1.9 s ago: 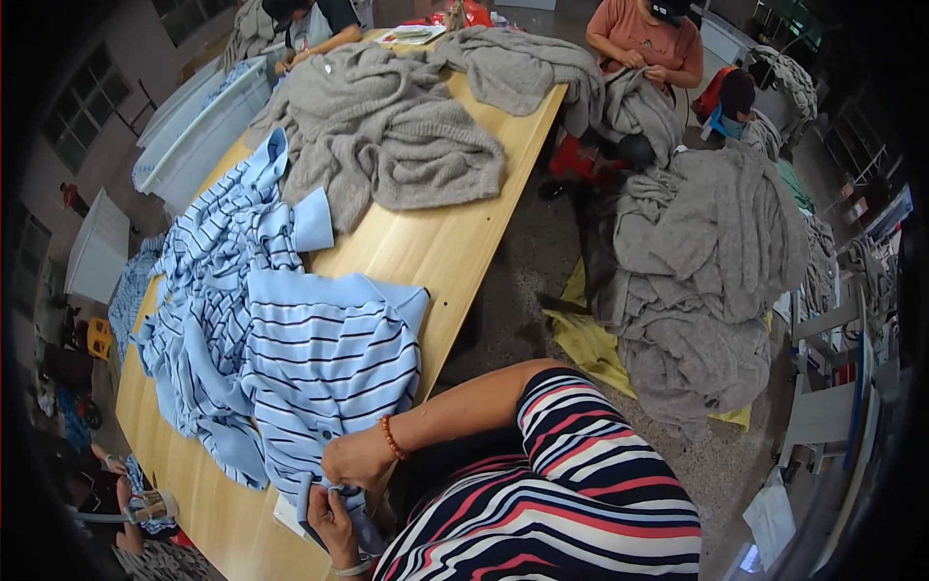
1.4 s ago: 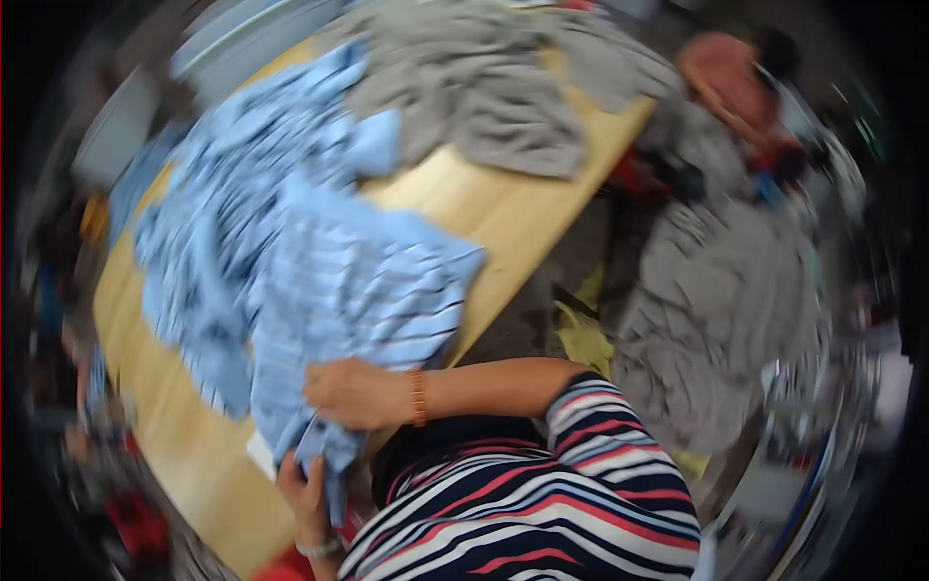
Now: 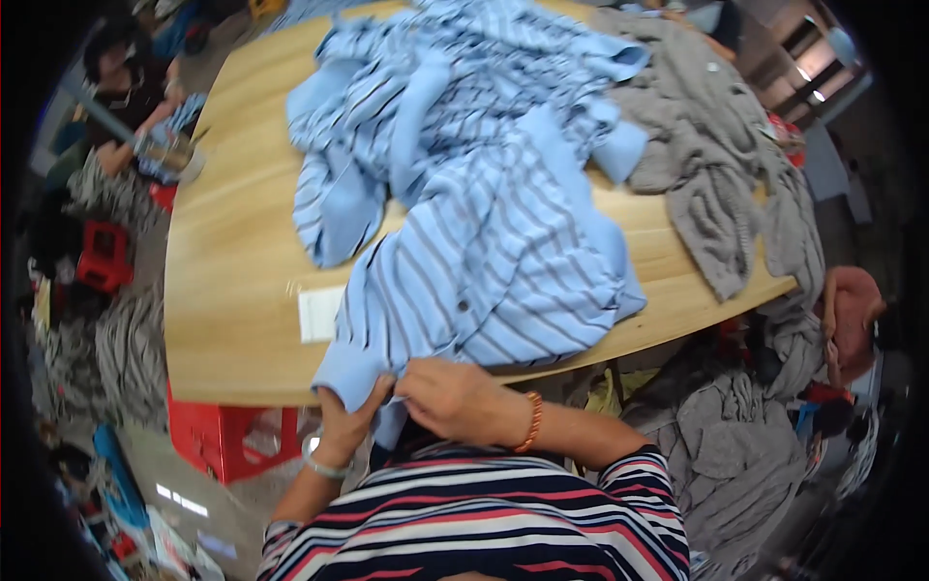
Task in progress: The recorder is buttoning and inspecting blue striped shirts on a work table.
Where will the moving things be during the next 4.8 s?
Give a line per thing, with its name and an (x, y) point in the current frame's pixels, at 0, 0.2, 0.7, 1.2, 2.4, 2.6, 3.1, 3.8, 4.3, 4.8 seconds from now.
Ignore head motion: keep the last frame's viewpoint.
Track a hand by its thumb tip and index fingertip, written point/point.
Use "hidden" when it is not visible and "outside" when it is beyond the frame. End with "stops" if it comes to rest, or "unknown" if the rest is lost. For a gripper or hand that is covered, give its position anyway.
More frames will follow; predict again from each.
left hand: (387, 381)/(365, 358) (374, 380)/(363, 362) (383, 378)/(372, 358) (388, 374)/(382, 359) (402, 390)/(402, 378) (406, 396)/(407, 382) (414, 395)/(413, 382) (413, 377)/(419, 369) (413, 379)/(416, 364) (416, 370)/(421, 356)
right hand: (414, 402)/(409, 392) (404, 401)/(400, 390) (407, 397)/(404, 387) (418, 389)/(406, 368) (427, 383)/(416, 370) (428, 383)/(420, 373) (430, 382)/(424, 369) (436, 369)/(429, 361) (444, 368)/(434, 359) (445, 366)/(430, 355)

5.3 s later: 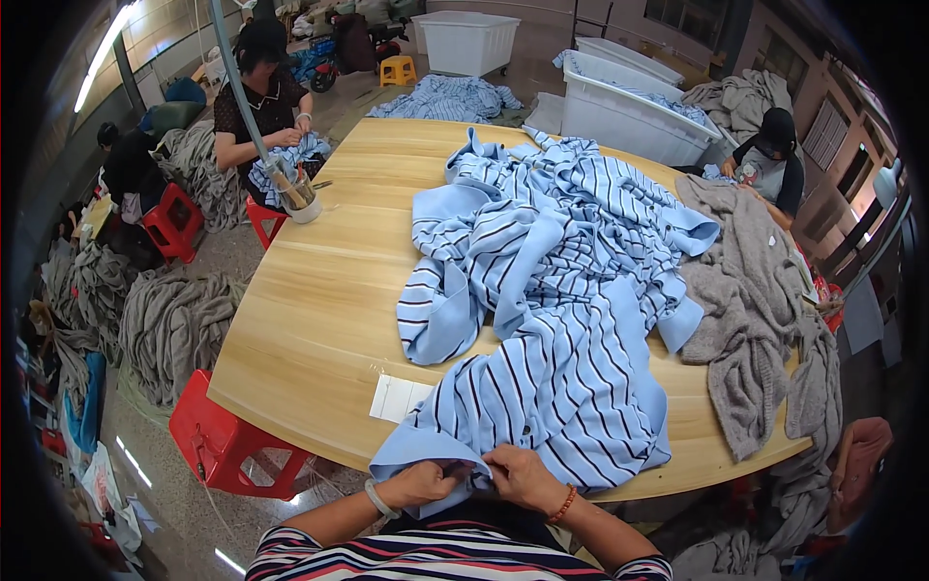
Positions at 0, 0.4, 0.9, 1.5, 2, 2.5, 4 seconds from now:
light blue striped button shirt: (549, 395) (549, 395) (555, 417) (569, 489) (689, 388) (468, 32) hidden
light blue striped button shirt: (621, 189) (621, 189) (621, 189) (621, 189) (621, 189) (621, 189) (585, 353)
left hand: (464, 472)/(471, 465) (474, 472)/(474, 465) (467, 466)/(423, 379) (580, 492)/(604, 435) (463, 428)/(459, 396) (449, 429)/(451, 409) (506, 372)/(512, 355)
right hand: (488, 467)/(483, 460) (487, 476)/(487, 460) (537, 448)/(537, 408) (595, 517)/(603, 442) (709, 344)/(690, 318) (621, 215)/(643, 184) (647, 302)/(642, 267)

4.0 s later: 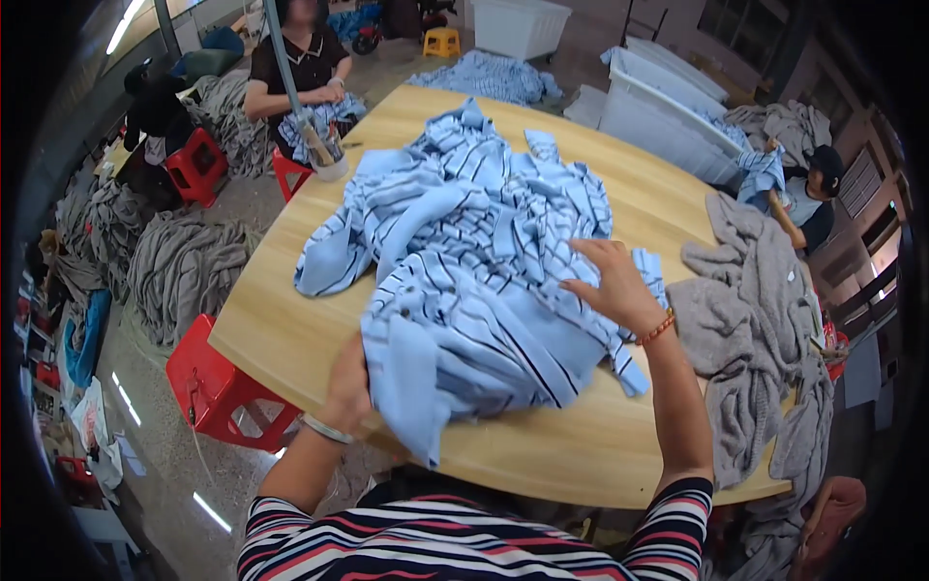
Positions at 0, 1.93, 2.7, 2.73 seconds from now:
light blue striped button shirt: (479, 334) (554, 390) (492, 401) (492, 400)
left hand: (379, 331)/(396, 317) (370, 367)/(370, 360) (443, 419)/(455, 397) (439, 421)/(450, 401)
right hand: (566, 289)/(568, 246) (678, 409)/(683, 401) (563, 373)/(563, 363) (566, 377)/(567, 367)

